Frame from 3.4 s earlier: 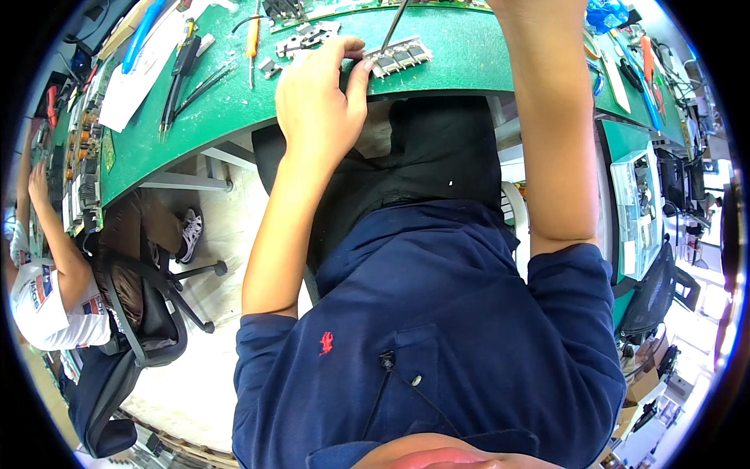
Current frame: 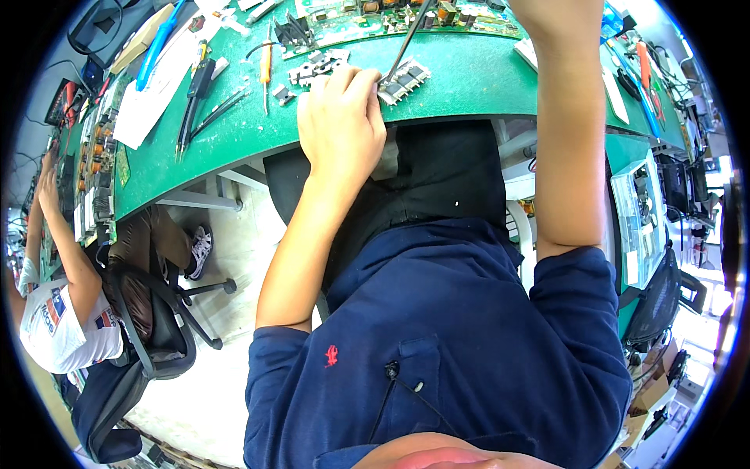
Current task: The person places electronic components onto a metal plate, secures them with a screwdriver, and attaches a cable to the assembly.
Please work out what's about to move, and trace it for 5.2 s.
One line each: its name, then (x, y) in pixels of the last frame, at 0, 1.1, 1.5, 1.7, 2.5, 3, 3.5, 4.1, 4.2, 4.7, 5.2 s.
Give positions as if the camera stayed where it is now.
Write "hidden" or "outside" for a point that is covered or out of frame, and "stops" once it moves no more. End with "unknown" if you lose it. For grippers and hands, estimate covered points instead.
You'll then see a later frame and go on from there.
green-handled screwdriver: (415, 28) (406, 3) (420, 2) outside outside outside outside outside outside outside outside

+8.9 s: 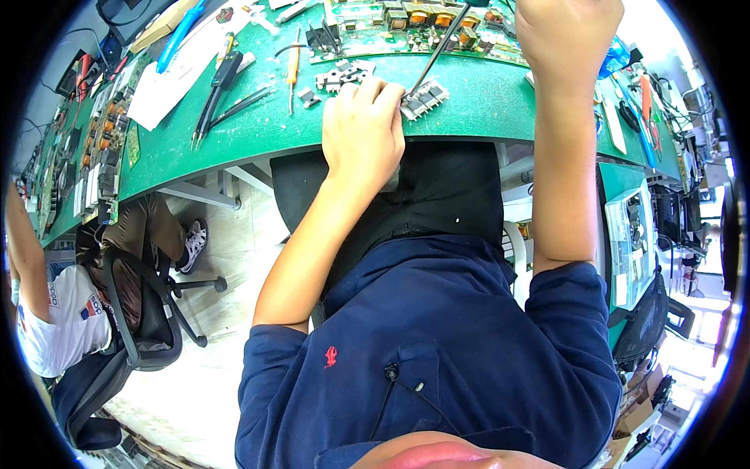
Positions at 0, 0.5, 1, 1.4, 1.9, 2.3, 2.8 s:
green-handled screwdriver: (455, 23) (453, 22) (468, 20) (517, 22) (433, 82) (428, 82) (419, 36)

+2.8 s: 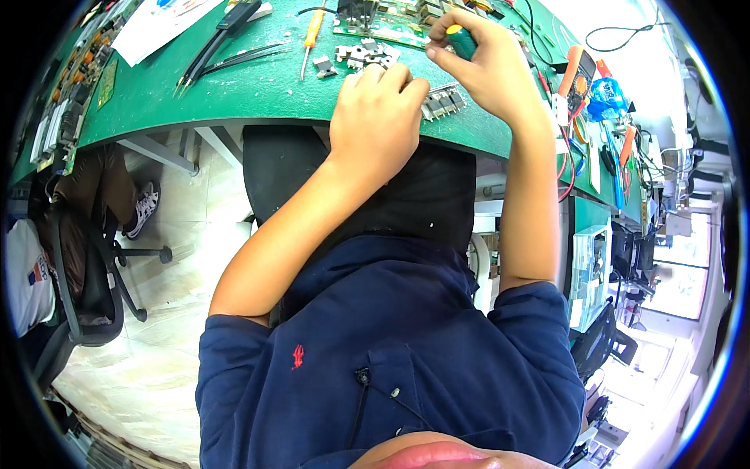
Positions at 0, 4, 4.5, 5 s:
green-handled screwdriver: (461, 41) (508, 53) (505, 53) (506, 63)

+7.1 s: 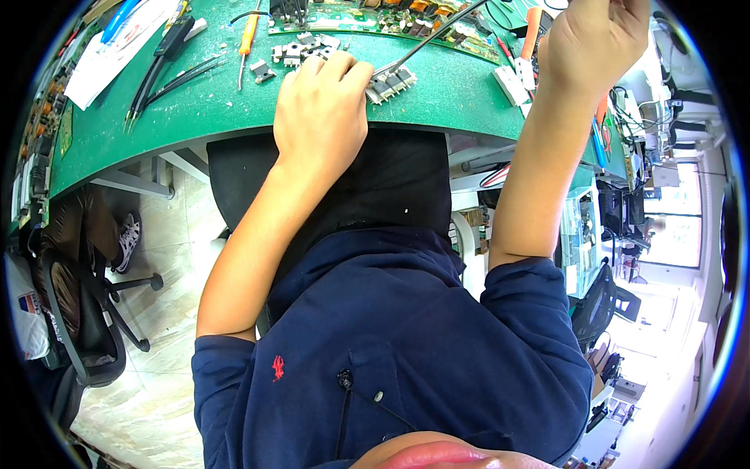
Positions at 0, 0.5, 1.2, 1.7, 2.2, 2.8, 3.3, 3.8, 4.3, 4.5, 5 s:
green-handled screwdriver: (455, 20) (480, 11) (489, 5) outside (499, 10) (472, 4) (492, 4) (486, 2) (489, 2) (490, 4) (498, 8)

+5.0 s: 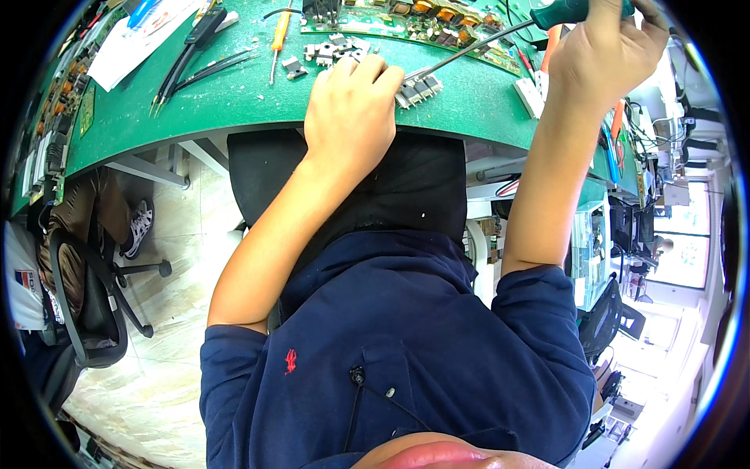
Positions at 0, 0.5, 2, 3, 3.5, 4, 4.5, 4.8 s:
green-handled screwdriver: (526, 23) (504, 17) (501, 17) (509, 18) (572, 69) (438, 74) (442, 76) (449, 39)

